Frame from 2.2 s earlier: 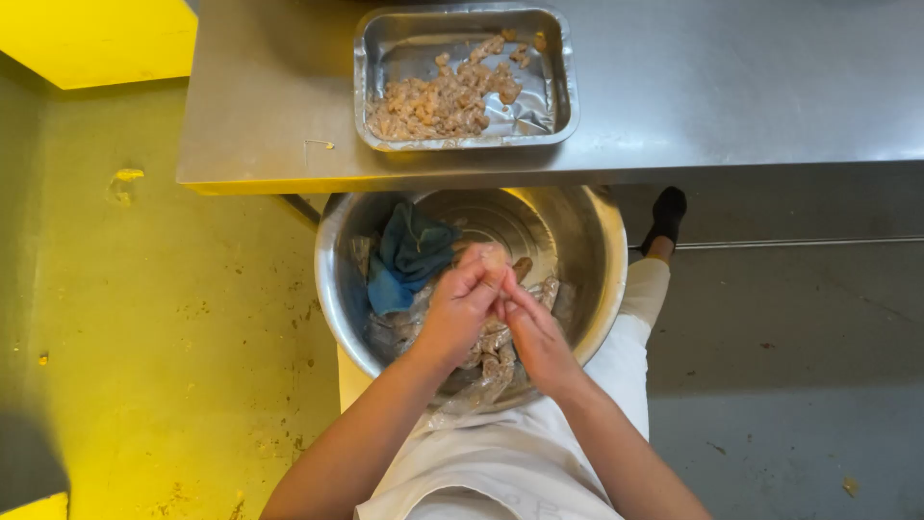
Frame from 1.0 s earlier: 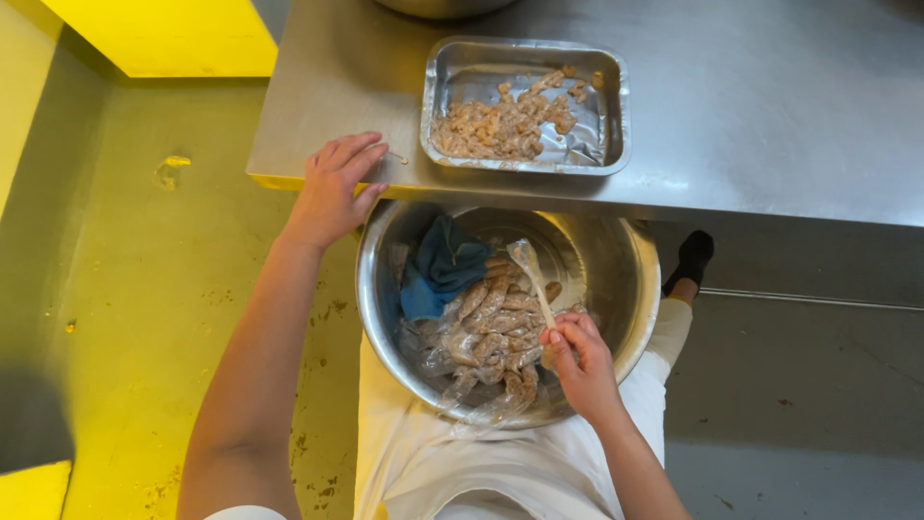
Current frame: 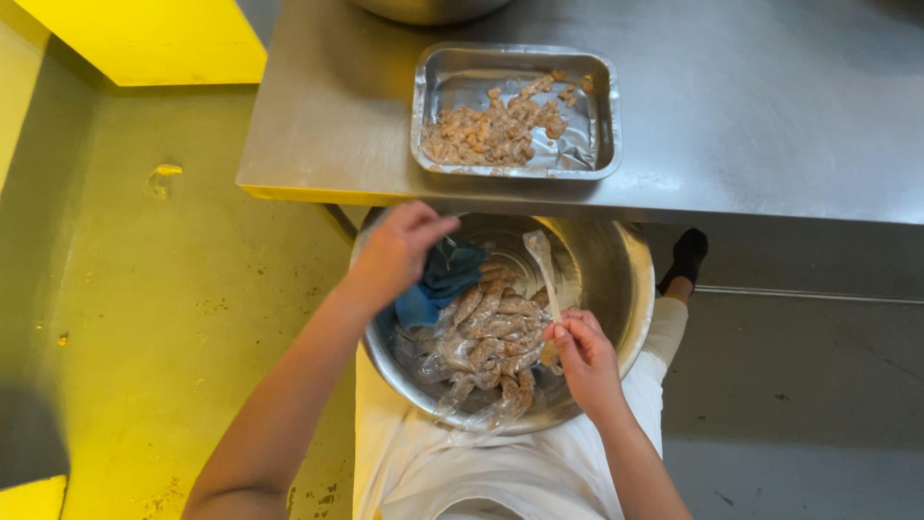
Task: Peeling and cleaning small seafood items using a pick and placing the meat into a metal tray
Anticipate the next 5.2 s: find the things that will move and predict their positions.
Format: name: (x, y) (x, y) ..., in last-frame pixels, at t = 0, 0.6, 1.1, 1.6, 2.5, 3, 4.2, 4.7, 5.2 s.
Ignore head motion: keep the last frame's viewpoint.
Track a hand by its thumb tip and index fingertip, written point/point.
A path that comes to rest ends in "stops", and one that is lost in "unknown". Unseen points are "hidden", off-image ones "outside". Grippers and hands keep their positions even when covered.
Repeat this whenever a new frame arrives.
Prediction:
small meat-filled clear casing: (556, 326) (557, 333) (552, 329) (556, 337) (520, 350) (522, 349) (512, 300) hidden hidden
small meat-filled clear casing: hidden hidden hidden hidden hidden hidden hidden (547, 348) (541, 327)
thin metal pick: (449, 246) hidden hidden (380, 152) stops
left hand: (435, 232)/(455, 226) (531, 322)/(544, 323) (390, 157)/(392, 138) (545, 343)/(552, 344) (516, 349)/(513, 353) (523, 343)/(524, 338) (507, 335)/(510, 293) (528, 358)/(559, 302) (537, 268)/(551, 287)
right hand: (559, 327)/(547, 337) (571, 318)/(562, 315) (552, 327)/(546, 331) (569, 312)/(563, 320) (519, 346)/(533, 345) (518, 354)/(514, 353) (540, 297)/(531, 290) (552, 363)/(545, 359) (549, 313)/(540, 313)

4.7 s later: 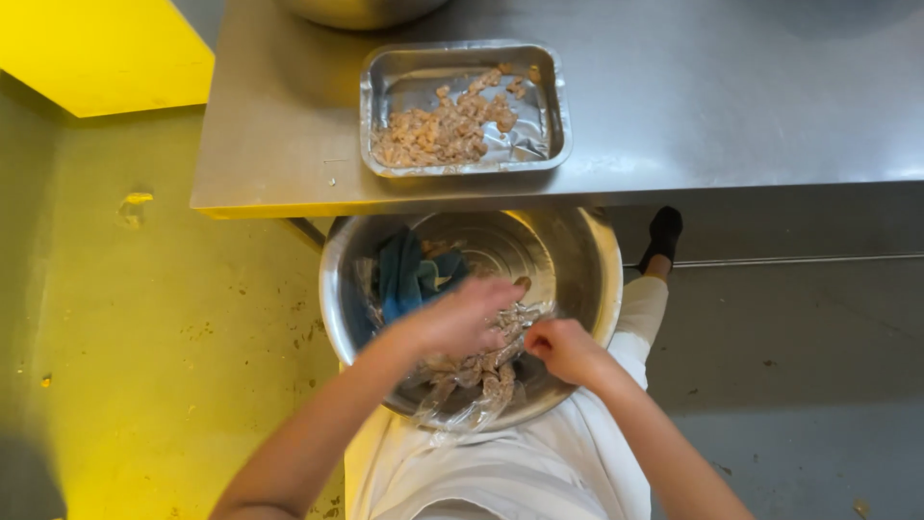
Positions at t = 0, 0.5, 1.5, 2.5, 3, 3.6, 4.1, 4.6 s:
small meat-filled clear casing: (525, 337) (509, 317) (529, 314) (491, 323) (498, 353) (500, 344) (520, 321) (394, 265)
left hand: (501, 348)/(527, 290) (499, 259)/(516, 276) (513, 310)/(516, 293) (480, 287)/(488, 302) (491, 352)/(491, 347) (493, 343)/(493, 336) (469, 284)/(465, 279) (400, 262)/(400, 262)
right hand: (532, 351)/(524, 348) (516, 302)/(507, 303) (542, 313)/(536, 326) (506, 295)/(502, 294) (499, 348)/(501, 343) (502, 348)/(494, 339) (514, 304)/(504, 305) (434, 292)/(428, 297)

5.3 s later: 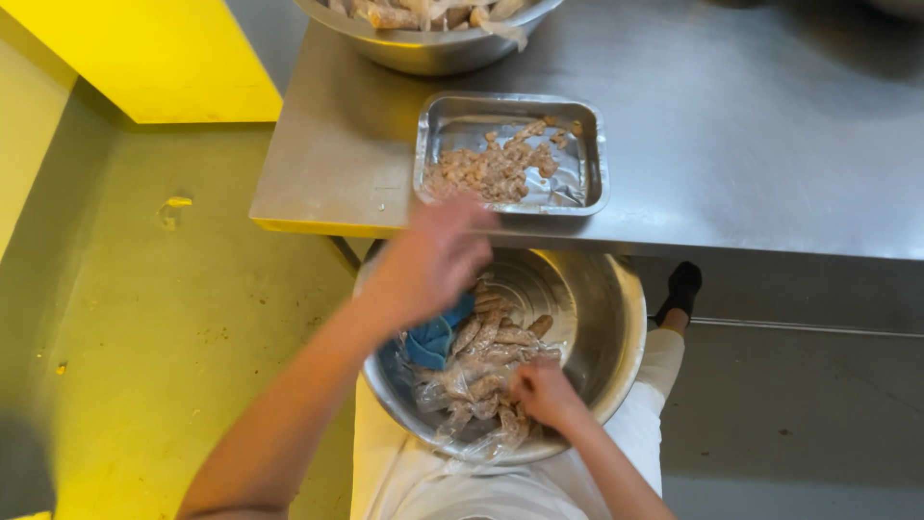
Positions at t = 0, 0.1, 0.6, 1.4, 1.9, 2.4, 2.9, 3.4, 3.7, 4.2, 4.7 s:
small meat-filled clear casing: (513, 383) (523, 375) (533, 326) (520, 324) (508, 353) (528, 334) (547, 322) (542, 338) (539, 344) (520, 367) (517, 378)
thin metal pick: (384, 188) (384, 188) (384, 188) (384, 188) (384, 188) (462, 273) (421, 231) (380, 189) stops
left hand: (487, 249)/(498, 228) (500, 378)/(492, 376) (543, 297)/(554, 318) (520, 309)/(534, 338) (445, 243)/(447, 249) (440, 272)/(457, 269) (543, 329)/(540, 327) (382, 195)/(383, 181) (539, 332)/(542, 333) (530, 327)/(531, 339) (513, 377)/(514, 373)
right hand: (520, 384)/(522, 393) (533, 355)/(542, 362) (538, 331)/(536, 336) (519, 344)/(510, 315) (517, 368)/(507, 380) (550, 324)/(541, 319) (548, 320)/(543, 318) (537, 336)/(533, 340) (529, 346)/(537, 351) (528, 349)/(529, 343) (520, 374)/(518, 363)

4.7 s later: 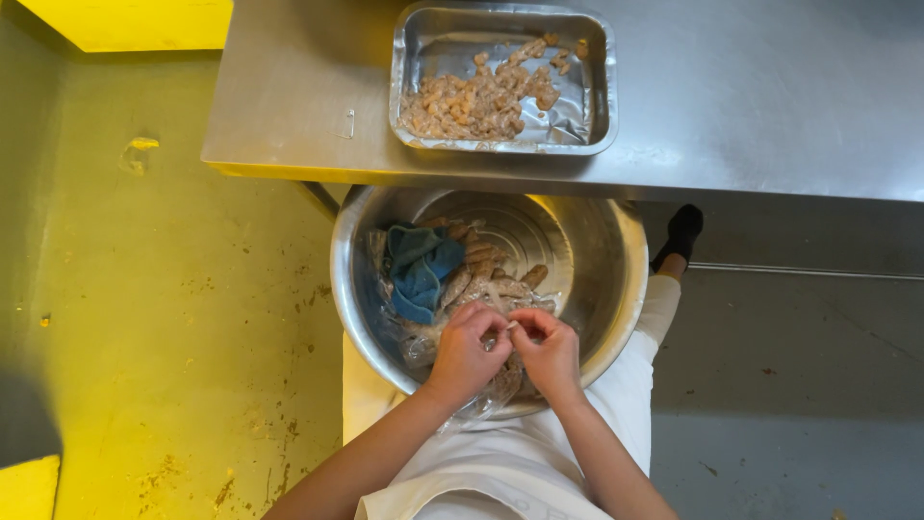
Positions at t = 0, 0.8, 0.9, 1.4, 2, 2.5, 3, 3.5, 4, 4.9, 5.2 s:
blue cloth: (420, 270) (420, 270) (420, 270) (490, 284) (434, 255) stops
small meat-filled clear casing: (510, 332) (510, 323) (510, 326) (493, 267) (482, 256) hidden hidden hidden hidden hidden hidden
small meat-filled clear casing: hidden hidden hidden hidden hidden (491, 325) (523, 282) (514, 318) (511, 311) (508, 274) (543, 272)
left hand: (505, 332)/(506, 328) (508, 317)/(508, 311) (504, 299)/(506, 296) (493, 289)/(486, 275) (483, 286)/(477, 242) (485, 270)/(479, 267) (533, 270)/(542, 277) (475, 230)/(474, 236) (503, 315)/(504, 309) (499, 279)/(478, 215) (374, 156)/(396, 120)
right hand: (513, 327)/(511, 316) (507, 326)/(501, 323) (508, 311)/(499, 309) (498, 290)/(490, 291) (506, 260)/(501, 258) (492, 349)/(500, 336) (529, 288)/(518, 269) (518, 310)/(504, 312) (510, 315)/(512, 322) (515, 278)/(514, 283) (544, 273)/(540, 278)

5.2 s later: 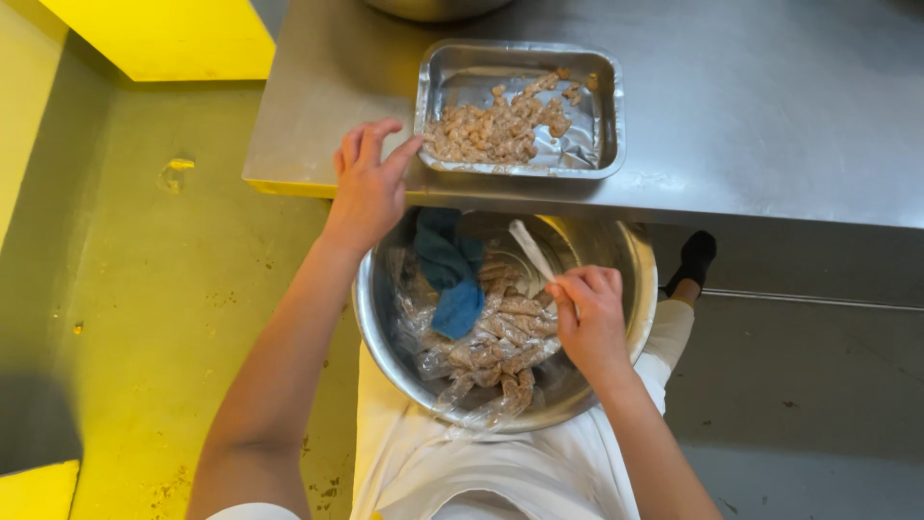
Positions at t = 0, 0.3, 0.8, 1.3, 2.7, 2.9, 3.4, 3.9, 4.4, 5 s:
blue cloth: (452, 272) (452, 272) (452, 272) (452, 272) (452, 272) (452, 272) (442, 256) (462, 283) (466, 257) (454, 270)
small meat-filled clear casing: (553, 286) (545, 298) (547, 313) (516, 305) (508, 363) (502, 371) (502, 352) (479, 306) (490, 287) hidden
left hand: (395, 175)/(417, 143) (417, 223)/(447, 197) (414, 163)/(463, 139) (512, 308)/(513, 310) (501, 359)/(501, 352) (501, 369)/(503, 358) (474, 307)/(477, 289) (474, 290)/(469, 284) (494, 298)/(491, 275) (470, 82)/(447, 34)
right hand: (553, 288)/(550, 292) (544, 299)/(541, 306) (547, 321)/(542, 323) (516, 308)/(516, 311) (510, 356)/(513, 344) (504, 369)/(503, 360) (503, 327)/(492, 330) (485, 308)/(478, 309) (518, 291)/(508, 279) (522, 328)/(530, 333)

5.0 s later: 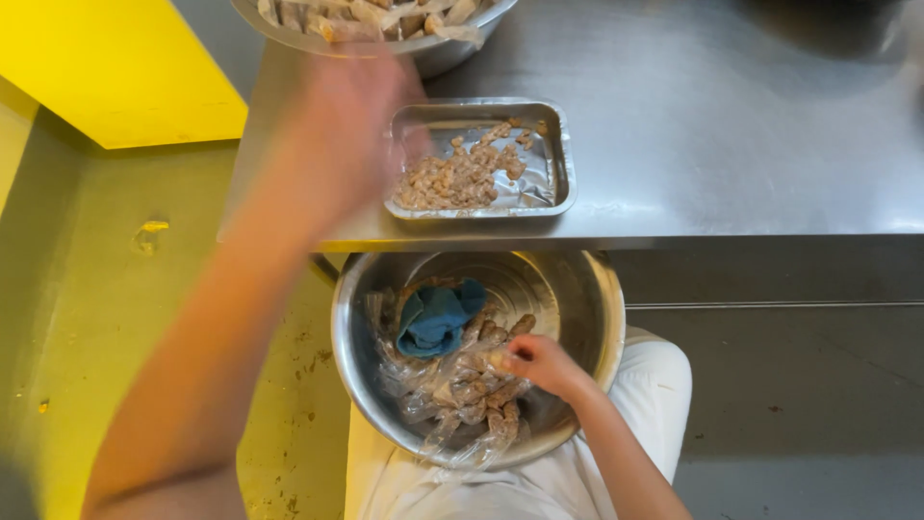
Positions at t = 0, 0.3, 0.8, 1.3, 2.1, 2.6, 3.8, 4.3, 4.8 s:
small meat-filled clear casing: (500, 360) (516, 334) (493, 372) (502, 361) (564, 325) (483, 326) (485, 389) (491, 376) (424, 291)
left hand: (427, 142)/(404, 101) (494, 294)/(510, 291) (461, 269)/(471, 288) (500, 353)/(515, 329) (383, 232)/(414, 176) (483, 339)/(489, 348) (481, 388)/(484, 377) (466, 316)/(466, 296) (430, 283)/(437, 295)
right hand: (503, 361)/(511, 365) (523, 363)/(528, 332) (496, 345)/(489, 355) (500, 341)/(492, 352) (569, 328)/(560, 335) (506, 316)/(502, 317) (491, 383)/(491, 371) (492, 353)/(481, 355) (450, 317)/(444, 316)

